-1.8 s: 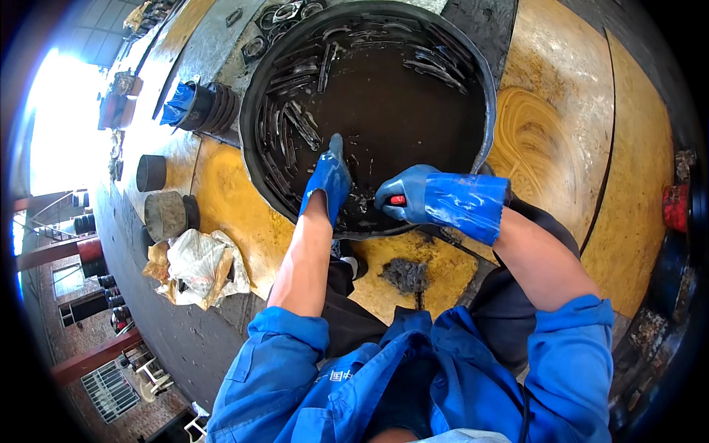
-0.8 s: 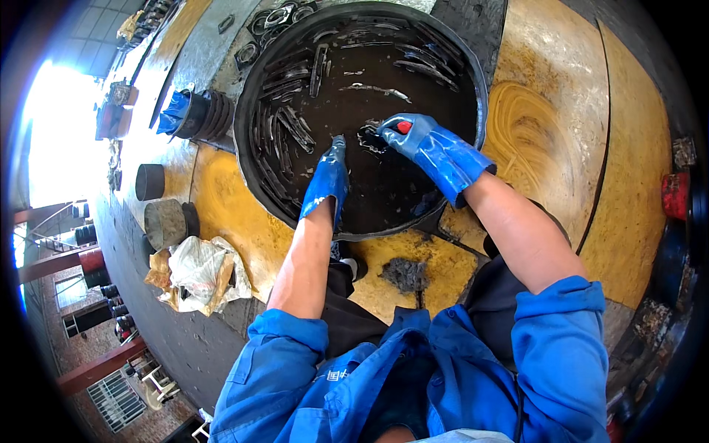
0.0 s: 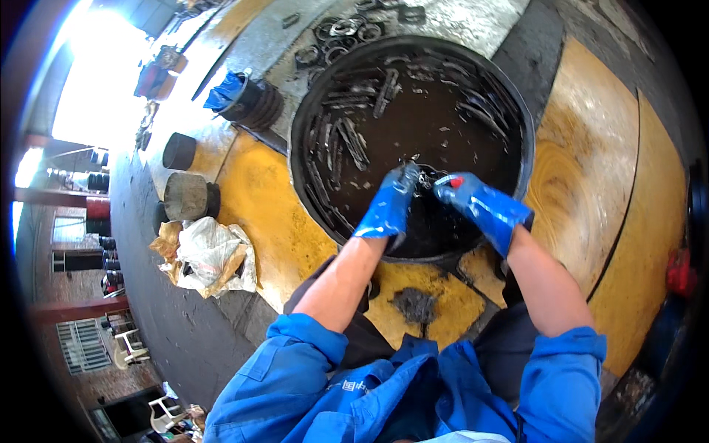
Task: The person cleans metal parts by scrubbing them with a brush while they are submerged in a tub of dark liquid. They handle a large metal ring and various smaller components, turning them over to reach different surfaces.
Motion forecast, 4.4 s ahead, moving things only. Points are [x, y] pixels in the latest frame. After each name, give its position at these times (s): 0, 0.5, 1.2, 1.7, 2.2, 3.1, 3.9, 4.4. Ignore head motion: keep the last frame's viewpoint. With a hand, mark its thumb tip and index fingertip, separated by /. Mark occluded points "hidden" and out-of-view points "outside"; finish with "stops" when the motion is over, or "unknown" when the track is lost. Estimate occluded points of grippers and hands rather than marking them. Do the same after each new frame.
paintbrush with red-tipped handle: [446, 183] [438, 209] [436, 201] [438, 189] [441, 186] [451, 176] [433, 197] [455, 171]
square metal plate with large ring: [421, 183] [423, 178] [417, 193] [414, 182] [412, 187] [409, 191] [404, 189] [416, 183]
left hand: [418, 169]/[424, 168] [431, 174]/[419, 162] [423, 193]/[415, 186] [414, 180]/[418, 178] [406, 173]/[404, 176] [404, 173]/[407, 180] [404, 170]/[417, 179] [417, 170]/[408, 174]
right hand: [437, 192]/[435, 192] [444, 217]/[441, 211] [434, 209]/[429, 201] [428, 220]/[423, 211] [436, 193]/[435, 193] [448, 183]/[447, 174] [428, 202]/[423, 191] [449, 173]/[452, 170]

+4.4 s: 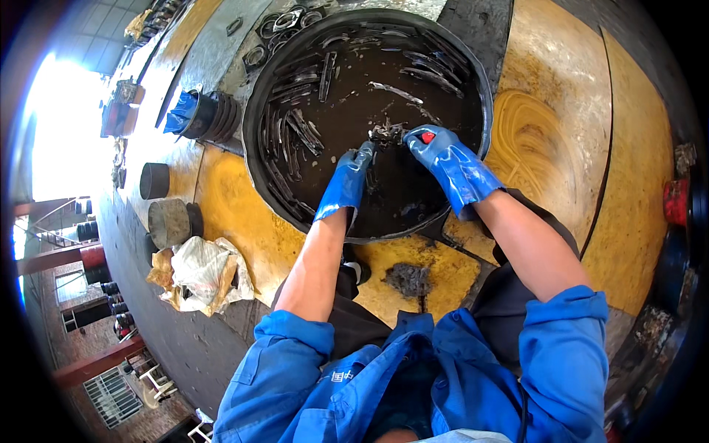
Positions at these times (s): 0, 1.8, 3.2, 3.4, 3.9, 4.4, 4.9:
paintbrush with red-tipped handle: [412, 137] [403, 106] [400, 123] [388, 123] [397, 104] [398, 149] [407, 113]
square metal plate with large ring: [374, 158] [335, 131] [324, 132] [329, 134] [334, 132] [321, 129] [320, 132]
left hand: [371, 145]/[365, 150] [299, 123]/[316, 122] [295, 132]/[308, 125] [296, 131]/[309, 123] [301, 138]/[310, 128] [315, 161]/[308, 147] [307, 172]/[309, 151]
right hand: [406, 141]/[409, 137] [412, 97]/[404, 93] [406, 130]/[397, 119] [399, 131]/[391, 119] [409, 109]/[402, 97] [400, 144]/[394, 138] [424, 99]/[416, 99]

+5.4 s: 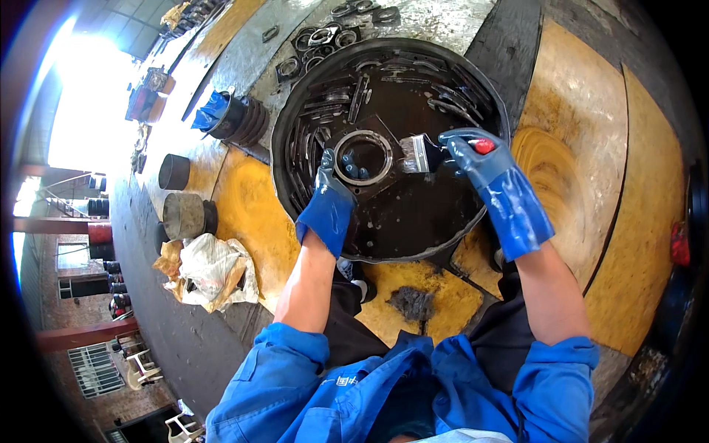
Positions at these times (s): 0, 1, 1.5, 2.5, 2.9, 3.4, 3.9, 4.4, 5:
paintbrush with red-tipped handle: [441, 152] [436, 152] [429, 171] [431, 167] [435, 163] [436, 163] [433, 168] [431, 169] [427, 170]
square metal plate with large ring: [363, 157] [355, 34] stops
left hand: [333, 189]/[334, 173] [334, 116]/[346, 113] [391, 197]/[377, 185] [415, 227]/[408, 222] [421, 213]/[419, 194] [361, 183]/[363, 156] [343, 166]/[342, 164] [339, 190]/[352, 170] [350, 159]/[351, 155]
right hand: [451, 139]/[446, 136] [432, 155]/[431, 146] [430, 173]/[429, 168] [434, 168]/[433, 163] [439, 166]/[436, 160] [441, 163]/[440, 159] [438, 169]/[435, 166] stops

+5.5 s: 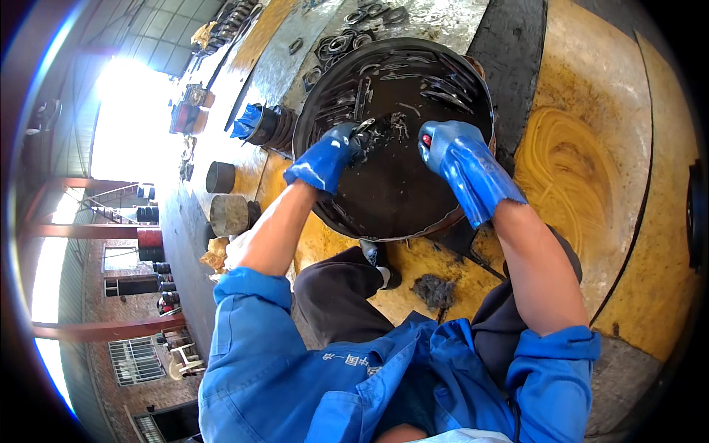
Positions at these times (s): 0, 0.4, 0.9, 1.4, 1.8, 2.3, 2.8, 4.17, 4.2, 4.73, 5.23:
paintbrush with red-tipped handle: [427, 141] [419, 159] [414, 176] [442, 161] [431, 175] [414, 172] [441, 155] [431, 169] [430, 169] [427, 191] [413, 194]
dark metal plate with ring: [364, 135] [378, 178] [393, 185] [412, 175] [421, 168] [412, 164] [413, 157] [417, 172] [416, 173] [404, 187] [401, 186]
left hand: [358, 140]/[359, 136] [372, 187]/[384, 187] [394, 190]/[395, 187] [417, 180]/[413, 174] [416, 168]/[415, 171] [411, 160]/[414, 164] [415, 161]/[411, 147] [414, 189]/[406, 172] [413, 190]/[405, 173] [398, 222]/[402, 204] [395, 211]/[398, 187]
right hand: [423, 147]/[425, 142] [417, 170]/[415, 164] [416, 182]/[405, 174] [429, 172]/[429, 169] [423, 185]/[419, 177] [428, 187]/[422, 181] [435, 164]/[432, 158] [425, 177]/[426, 170] [425, 179]/[426, 172] [428, 200]/[419, 191] [415, 200]/[409, 190]

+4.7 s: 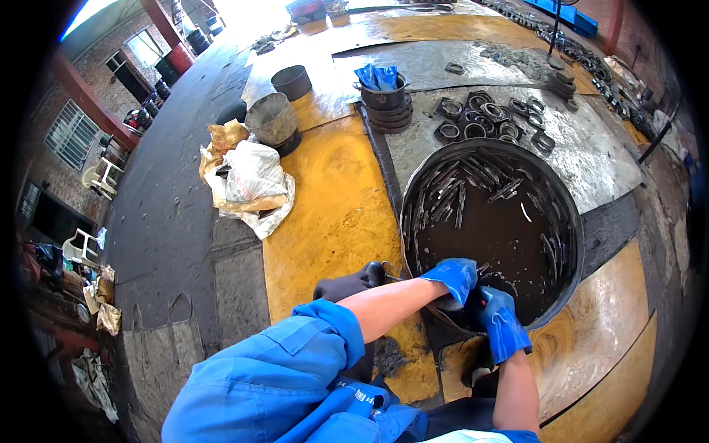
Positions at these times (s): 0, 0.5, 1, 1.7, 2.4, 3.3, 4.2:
paintbrush with red-tipped handle: [482, 298] [473, 291] [498, 270] [470, 290] [488, 265] [492, 283] [472, 282]
dark metal plate with ring: [476, 282] [466, 274] [450, 261] [435, 252] [445, 260] [451, 271] [470, 271]
left hand: [448, 300]/[460, 290] [445, 286]/[462, 271] [453, 244]/[453, 255] [429, 252]/[431, 245] [451, 248]/[450, 257] [462, 258]/[456, 264] [476, 263]/[476, 264]
right hand: [476, 304]/[476, 292] [472, 297]/[472, 285] [495, 268]/[494, 264] [466, 297]/[462, 287] [490, 267]/[488, 260] [484, 288]/[482, 289] [471, 298]/[472, 292]

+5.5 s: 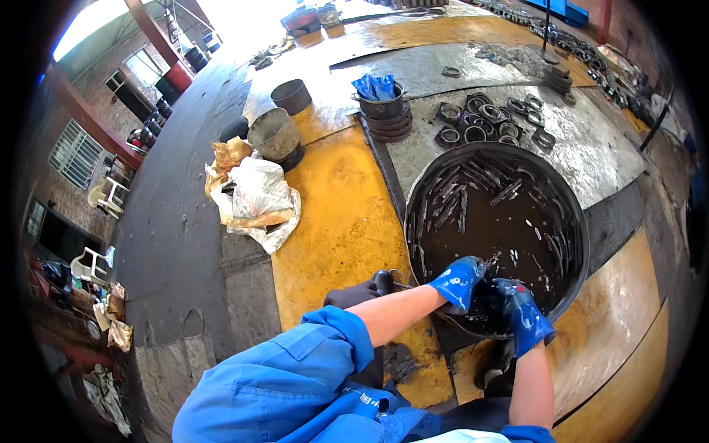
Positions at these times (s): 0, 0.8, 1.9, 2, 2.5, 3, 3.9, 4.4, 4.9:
paintbrush with red-tipped handle: [504, 289] [487, 291] [531, 283] [529, 284] [512, 286] [503, 287] [467, 279] [501, 259] [467, 291]
dark metal plate with ring: [487, 274] [482, 270] [501, 279] [500, 280] [477, 269] [476, 270] [472, 261] [468, 255] [453, 252]
left hand: [484, 276]/[483, 271] [480, 279]/[478, 272] [474, 278]/[477, 278] [474, 278]/[477, 278] [475, 263]/[485, 249] [469, 267]/[477, 268] [473, 259]/[473, 268] [462, 249]/[464, 262] [452, 243]/[454, 257]
right hand: [497, 282]/[491, 282] [488, 309]/[485, 296] [527, 279]/[524, 277] [525, 279]/[521, 277] [507, 280]/[501, 282] [502, 280]/[494, 281] [468, 296]/[466, 286] [500, 255]/[497, 253] [468, 296]/[467, 286]

